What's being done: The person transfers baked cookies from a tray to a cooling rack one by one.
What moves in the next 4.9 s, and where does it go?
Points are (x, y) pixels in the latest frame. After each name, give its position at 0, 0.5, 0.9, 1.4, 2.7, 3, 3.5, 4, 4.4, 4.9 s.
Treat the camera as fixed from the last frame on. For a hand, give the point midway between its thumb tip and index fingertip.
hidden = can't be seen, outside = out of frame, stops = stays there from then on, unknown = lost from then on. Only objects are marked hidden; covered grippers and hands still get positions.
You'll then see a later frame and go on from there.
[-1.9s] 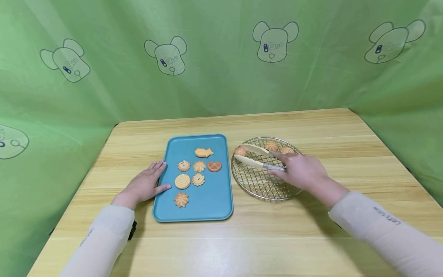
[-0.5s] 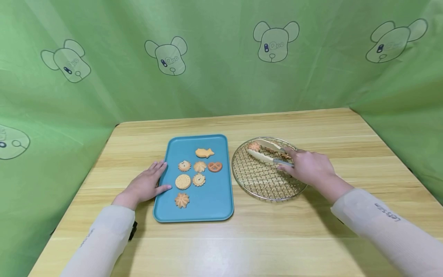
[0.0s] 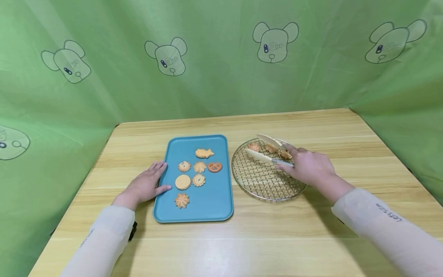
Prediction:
cream-tipped metal tongs: (275, 154) (271, 154) (263, 157) (251, 165) (221, 186) (215, 191) (209, 196) stops
right hand: (290, 154) (287, 155) (279, 158) (265, 165) (237, 185) (232, 190) (226, 195) stops

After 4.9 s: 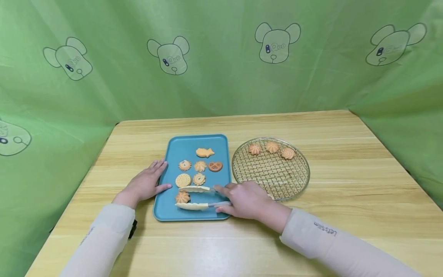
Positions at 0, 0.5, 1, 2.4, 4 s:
cream-tipped metal tongs: (209, 198) (217, 188) (228, 177) (262, 165) (266, 162)
orange swirl cookie: (183, 198) (190, 186) (202, 175) (238, 155) (244, 158)
right hand: (226, 197) (235, 189) (246, 179) (277, 167) (281, 164)

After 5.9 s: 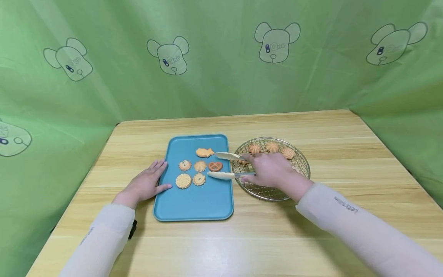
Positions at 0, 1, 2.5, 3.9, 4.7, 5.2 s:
cream-tipped metal tongs: (237, 166) (236, 168) (248, 165) (281, 162) (288, 165) (288, 165)
brown pretzel-shaped cookie: (215, 166) (215, 166) (222, 161) (254, 156) (262, 159) (263, 160)
right hand: (251, 166) (250, 168) (262, 166) (296, 163) (303, 167) (304, 167)

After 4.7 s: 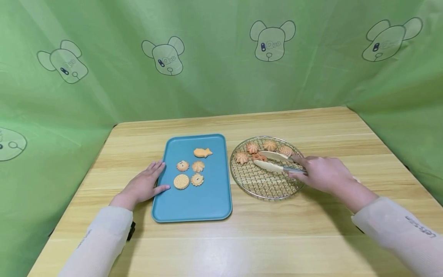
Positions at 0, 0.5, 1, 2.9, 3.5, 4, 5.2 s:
cream-tipped metal tongs: (285, 164) (286, 164) (281, 161) (229, 175) (222, 180) (221, 181) (224, 178)
right hand: (300, 165) (301, 165) (295, 161) (246, 174) (239, 180) (236, 180) (239, 177)

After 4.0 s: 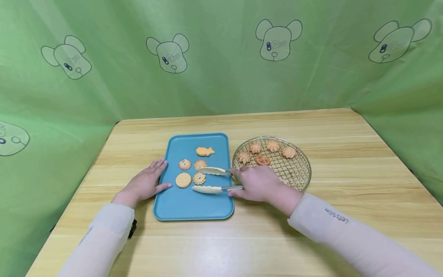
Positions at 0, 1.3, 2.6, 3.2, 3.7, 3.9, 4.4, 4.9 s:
cream-tipped metal tongs: (224, 181) (226, 177) (260, 168) (279, 166) (293, 165) (298, 166) (304, 167) (309, 170)
pale flower cookie with dark center: (199, 178) (201, 175) (233, 161) (251, 157) (265, 157) (269, 158) (276, 159) (281, 162)
right hand: (239, 180) (242, 178) (276, 170) (295, 167) (309, 168) (313, 169) (321, 170) (325, 173)

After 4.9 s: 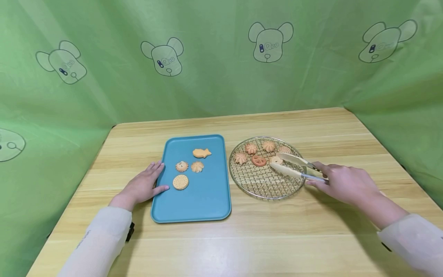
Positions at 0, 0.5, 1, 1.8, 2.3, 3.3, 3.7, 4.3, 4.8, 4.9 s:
cream-tipped metal tongs: (304, 168) (304, 170) (300, 167) (273, 163) (253, 165) (225, 171) (221, 171) (218, 170) stops
right hand: (319, 171) (319, 171) (315, 168) (288, 165) (268, 166) (241, 171) (236, 170) (233, 170) stops

